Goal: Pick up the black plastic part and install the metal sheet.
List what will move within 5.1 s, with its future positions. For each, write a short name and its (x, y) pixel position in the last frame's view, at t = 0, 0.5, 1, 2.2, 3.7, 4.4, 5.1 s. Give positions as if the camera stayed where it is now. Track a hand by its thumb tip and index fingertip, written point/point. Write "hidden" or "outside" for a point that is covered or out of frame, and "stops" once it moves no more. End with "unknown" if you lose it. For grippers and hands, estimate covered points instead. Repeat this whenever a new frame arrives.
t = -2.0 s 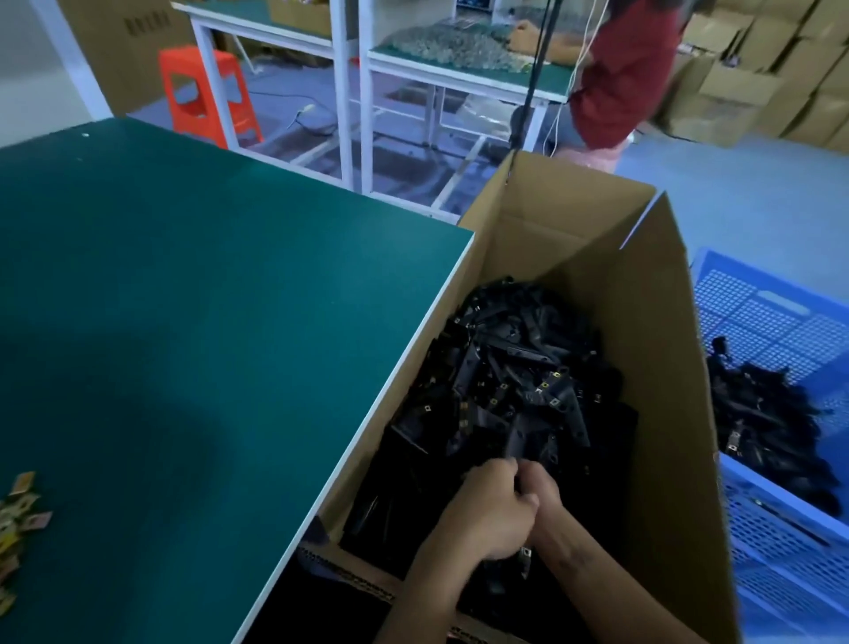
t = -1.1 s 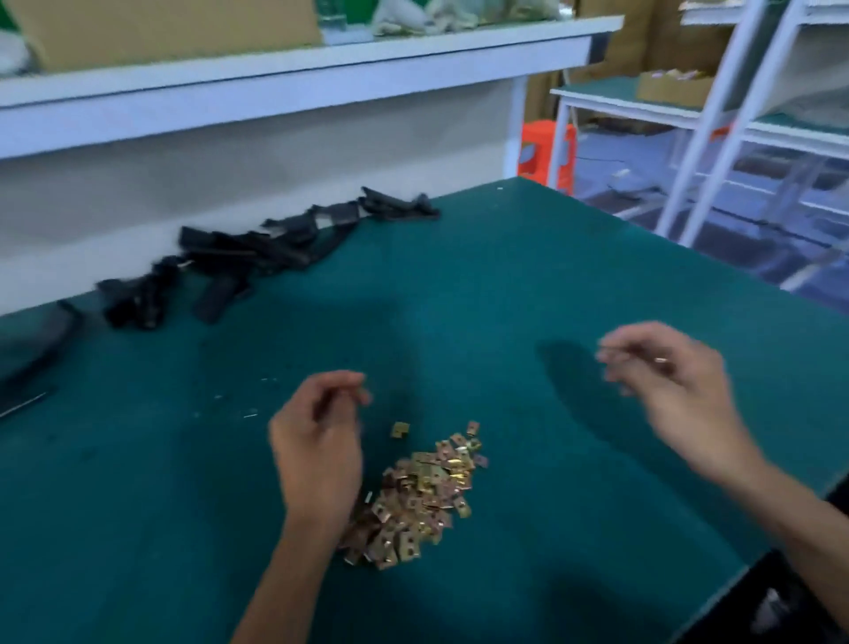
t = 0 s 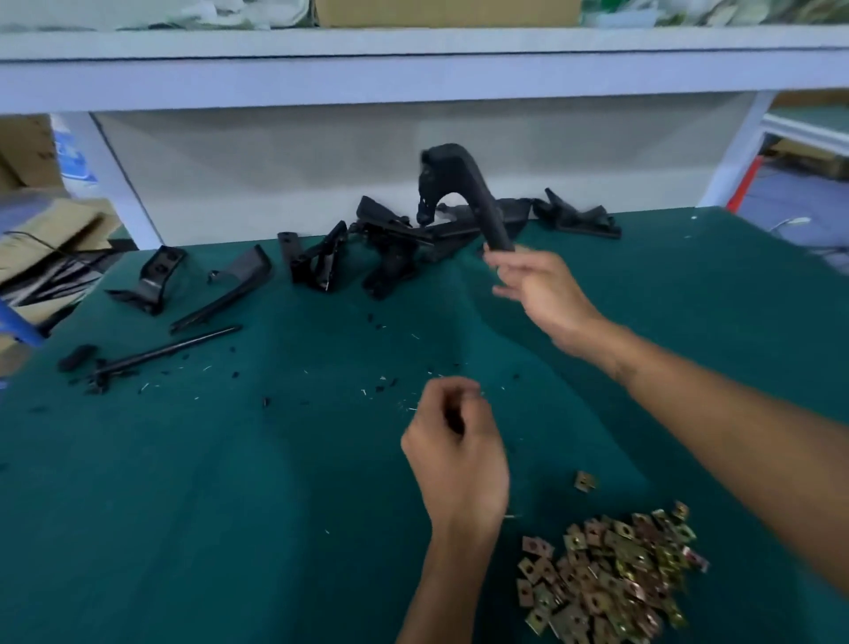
black L-shaped plastic part: (464, 179) (447, 414) (435, 405) (496, 414) (494, 432) (513, 424) (529, 429)
small brass metal clip: (585, 481) (585, 481) (581, 477) (554, 428) (595, 393) (569, 408) (580, 423)
left hand: (465, 395)/(486, 392) (448, 388)/(472, 381) (481, 403)/(481, 410) (544, 431)/(562, 443) (513, 445)/(536, 432) (554, 436)/(494, 467) (578, 457)/(505, 455)
right hand: (506, 273)/(485, 262) (597, 639)/(551, 600) (578, 488)/(568, 471) (562, 436)/(559, 415) (593, 407)/(613, 388) (576, 412)/(581, 408) (584, 427)/(585, 406)

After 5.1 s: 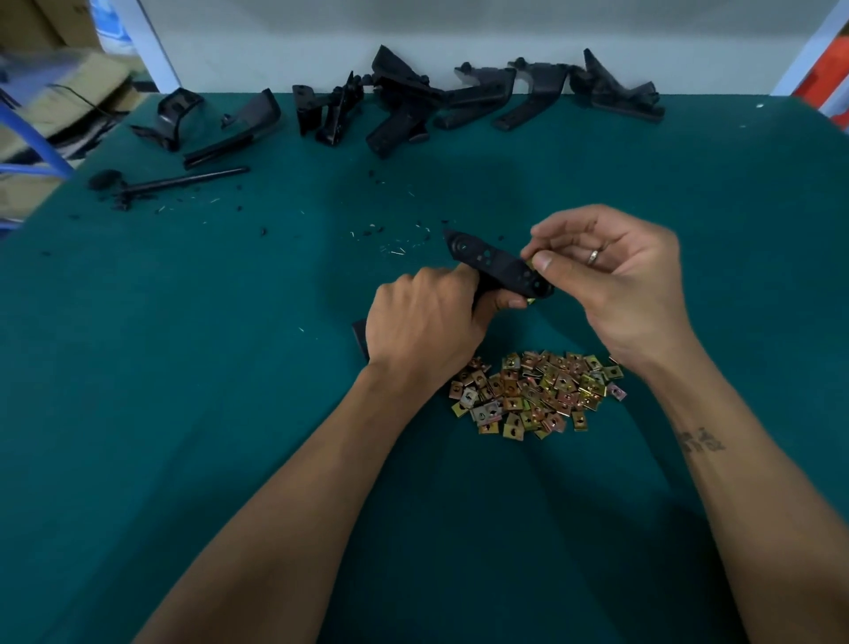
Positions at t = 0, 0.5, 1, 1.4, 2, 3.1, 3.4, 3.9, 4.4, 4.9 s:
black L-shaped plastic part: (491, 272) (481, 262) (478, 270) (483, 276) (475, 270) (477, 263) (477, 262) (477, 260) (481, 261) (473, 260)
small brass metal clip: (531, 258) (524, 245) (520, 254) (526, 262) (517, 256) (522, 248) (524, 249) (523, 248) (524, 253) (512, 255)
left hand: (522, 287)/(464, 292) (516, 279)/(462, 281) (514, 281)/(459, 291) (517, 286)/(459, 300) (511, 281)/(463, 289) (515, 272)/(462, 287) (516, 274)/(465, 285) (514, 272)/(466, 283) (513, 273)/(463, 287) (508, 268)/(467, 281)
right hand: (533, 261)/(535, 236) (522, 254)/(528, 244) (521, 259)/(524, 254) (524, 263)/(530, 264) (519, 255)/(524, 255) (521, 248)/(528, 236) (527, 246)/(532, 235) (523, 243)/(531, 233) (522, 247)/(528, 239) (513, 256)/(516, 249)

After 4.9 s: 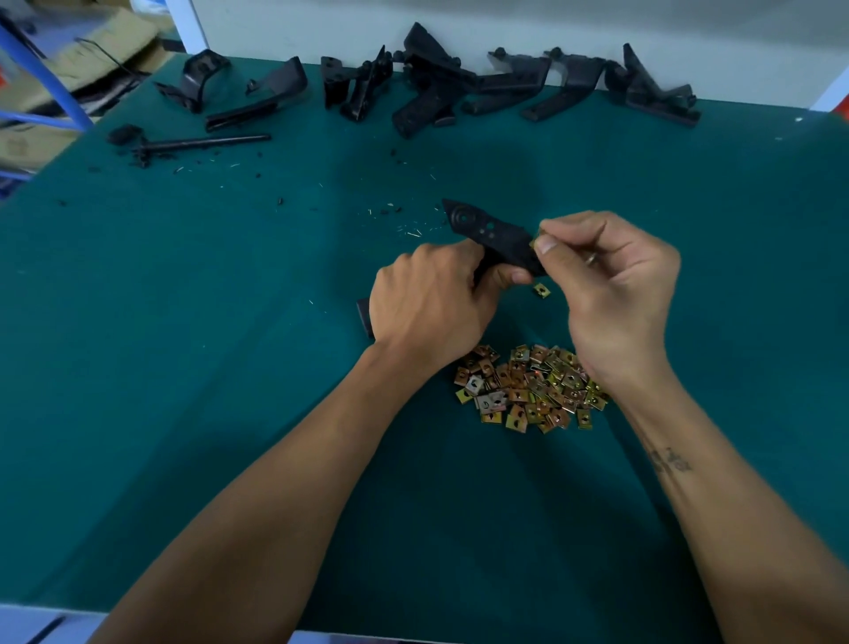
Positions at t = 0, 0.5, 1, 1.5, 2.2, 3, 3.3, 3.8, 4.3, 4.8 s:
black L-shaped plastic part: (492, 246) (480, 233) (484, 236) (492, 249) (510, 263) (520, 268) (522, 274) stops
small brass metal clip: (535, 243) (517, 230) (521, 233) (530, 248) (547, 272) (558, 285) (560, 296) stops
small brass metal clip: (541, 289) (541, 289) (551, 276) (562, 263) (551, 240) (543, 231) (532, 258) (540, 240) (536, 242) (533, 247)
left hand: (529, 256)/(484, 268) (523, 244)/(464, 270) (521, 246)/(459, 271) (531, 260)/(474, 264) (542, 279)/(486, 282) (553, 284)/(495, 284) (543, 295)/(493, 295) (552, 291)/(493, 293) (553, 291)/(497, 289) (550, 294)/(493, 295)
right hand: (535, 244)/(540, 237) (577, 241)/(543, 213) (542, 301)/(532, 289) (569, 263)/(559, 257) (554, 253)/(562, 228) (536, 244)/(548, 229) (538, 257)/(532, 240) (541, 243)/(556, 224) (537, 247)/(545, 232) (535, 248)/(543, 235)

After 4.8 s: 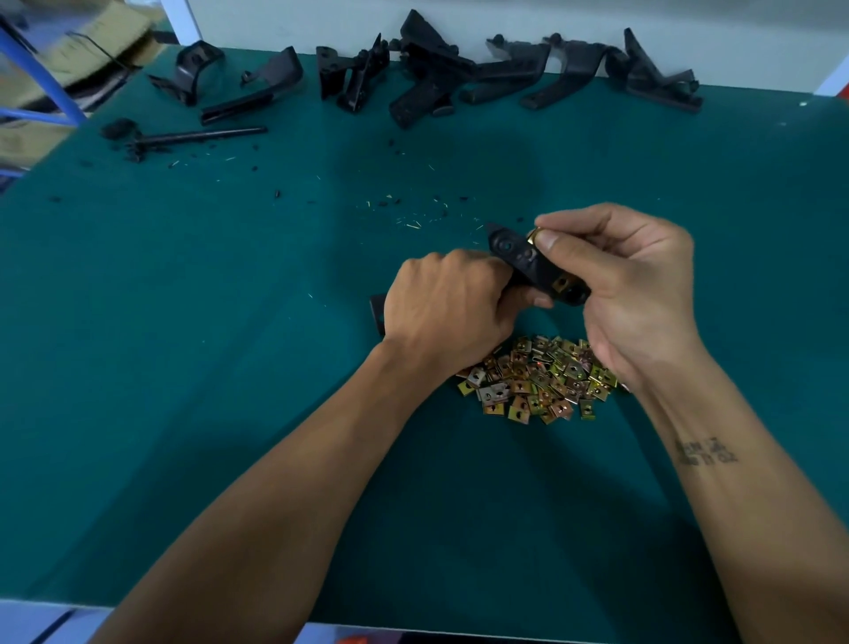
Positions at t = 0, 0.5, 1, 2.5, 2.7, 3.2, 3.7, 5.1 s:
black L-shaped plastic part: (525, 267) (525, 262) (523, 261) (529, 268) (527, 266) (521, 266) (506, 256) (516, 267)
small brass metal clip: (533, 236) (548, 230) (583, 206) (549, 233) (545, 228) (537, 238) (528, 233) (528, 244)
left hand: (551, 284)/(493, 286) (550, 279)/(494, 283) (554, 280)/(494, 288) (554, 285)/(507, 282) (557, 287)/(502, 283) (541, 281)/(486, 290) (528, 271)/(482, 291) (529, 277)/(478, 297)
right hand: (535, 238)/(544, 224) (551, 231)/(563, 217) (580, 220)/(598, 184) (534, 242)/(545, 224) (534, 234)/(554, 222) (530, 244)/(546, 242) (529, 239)/(535, 238) (534, 238)/(529, 230)

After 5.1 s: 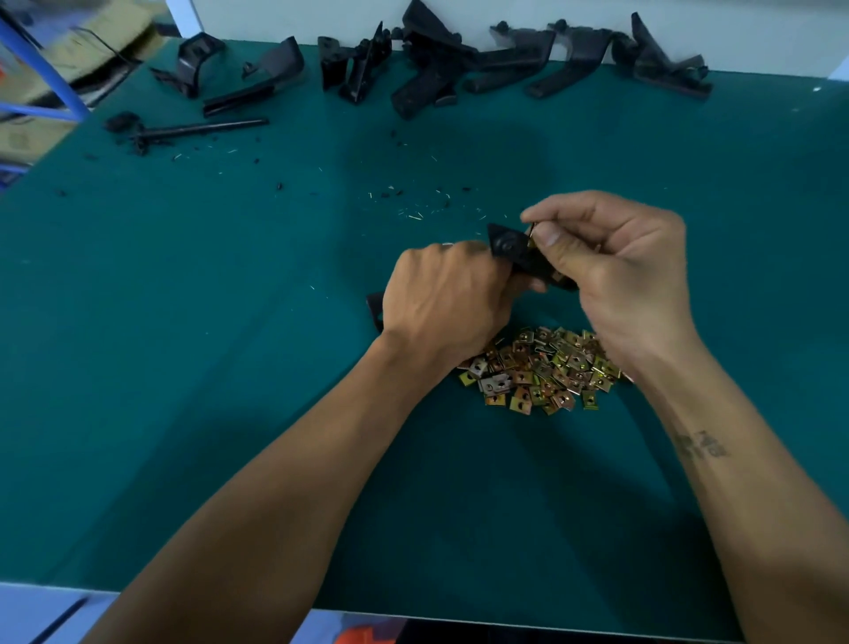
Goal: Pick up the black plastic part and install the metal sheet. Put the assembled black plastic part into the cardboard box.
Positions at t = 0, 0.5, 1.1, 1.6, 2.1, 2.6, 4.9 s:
black L-shaped plastic part: (519, 256) (507, 241) (521, 246) (519, 247) (522, 256) (504, 230) hidden
small brass metal clip: (557, 276) (555, 266) (553, 254) (553, 253) (549, 246) (545, 239) hidden
small brass metal clip: (531, 232) (520, 219) (519, 227) (513, 234) (519, 248) (502, 217) hidden
left hand: (532, 267)/(480, 287) (507, 253)/(472, 283) (493, 270)/(475, 287) (494, 265)/(472, 282) (493, 267)/(470, 276) (498, 249)/(473, 272) (465, 220)/(477, 216)
right hand: (537, 227)/(531, 218) (530, 216)/(524, 218) (509, 255)/(518, 219) (508, 256)/(512, 225) (515, 268)/(504, 243) (512, 235)/(512, 206) outside

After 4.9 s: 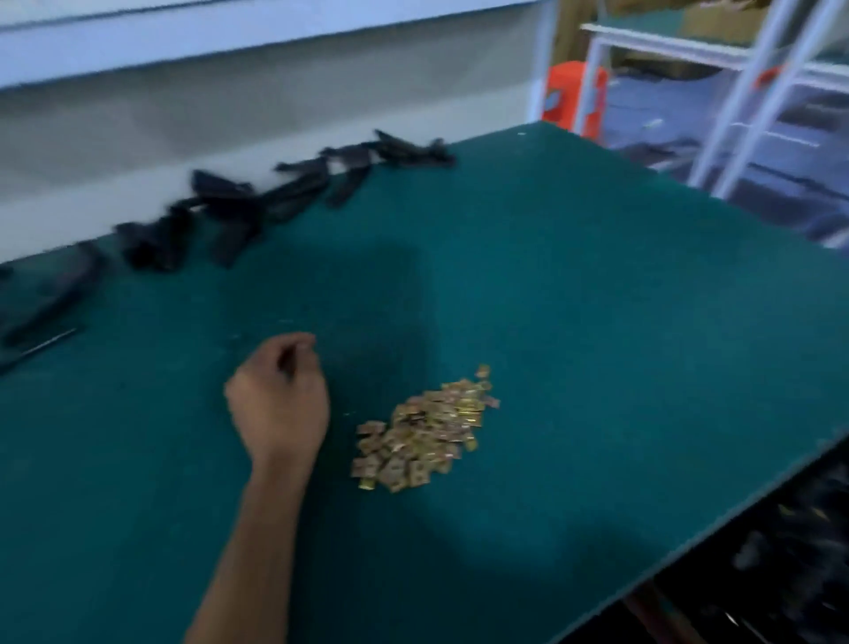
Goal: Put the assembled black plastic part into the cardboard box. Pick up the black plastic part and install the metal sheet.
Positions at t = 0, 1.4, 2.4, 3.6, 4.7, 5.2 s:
black L-shaped plastic part: hidden (146, 215) (241, 358) (285, 352) (304, 352) (297, 354)
left hand: (301, 346)/(311, 336) (276, 333)/(298, 336) (257, 314)/(287, 328) (306, 322)/(314, 335) (315, 323)/(321, 329) (316, 322)/(318, 333)
right hand: (811, 488)/(814, 471) (235, 226)/(230, 235) (398, 394)/(393, 384) (366, 295)/(350, 286) (358, 305)/(350, 292) (357, 308)/(351, 294)

